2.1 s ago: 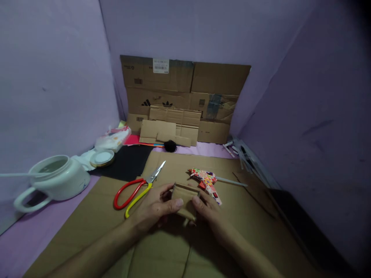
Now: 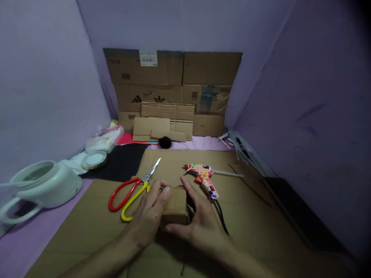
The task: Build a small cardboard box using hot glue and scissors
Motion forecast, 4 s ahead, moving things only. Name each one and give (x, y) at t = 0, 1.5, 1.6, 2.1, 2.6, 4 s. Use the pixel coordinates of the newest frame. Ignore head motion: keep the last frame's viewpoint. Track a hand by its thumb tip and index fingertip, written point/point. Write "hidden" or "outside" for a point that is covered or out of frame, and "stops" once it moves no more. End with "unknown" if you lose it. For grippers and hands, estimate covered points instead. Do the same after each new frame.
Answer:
small cardboard box: (176, 206) (178, 201) (182, 198) (182, 201) (185, 190) (202, 180)
scissors with red and yellow handles: (139, 185) (139, 185) (139, 185) (139, 185) (139, 185) (160, 197)
left hand: (168, 186)/(171, 190) (176, 194)/(180, 185) (183, 211)/(183, 182) (179, 202)/(184, 185) (153, 179)/(158, 171) (148, 201)/(160, 186)
right hand: (165, 229)/(177, 176) (182, 204)/(181, 179) (185, 200)/(182, 182) (192, 207)/(185, 178) (195, 201)/(188, 172) (199, 195)/(212, 165)

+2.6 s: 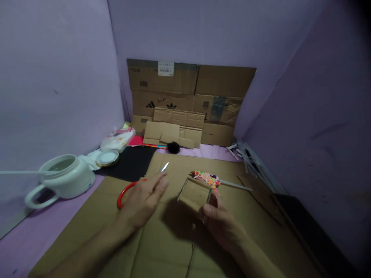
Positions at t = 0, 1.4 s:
small cardboard box: (194, 196) (212, 188)
scissors with red and yellow handles: (147, 184) (167, 201)
left hand: (164, 182)/(167, 175) (155, 203)/(167, 190)
right hand: (205, 208)/(197, 179) (209, 203)/(221, 175)

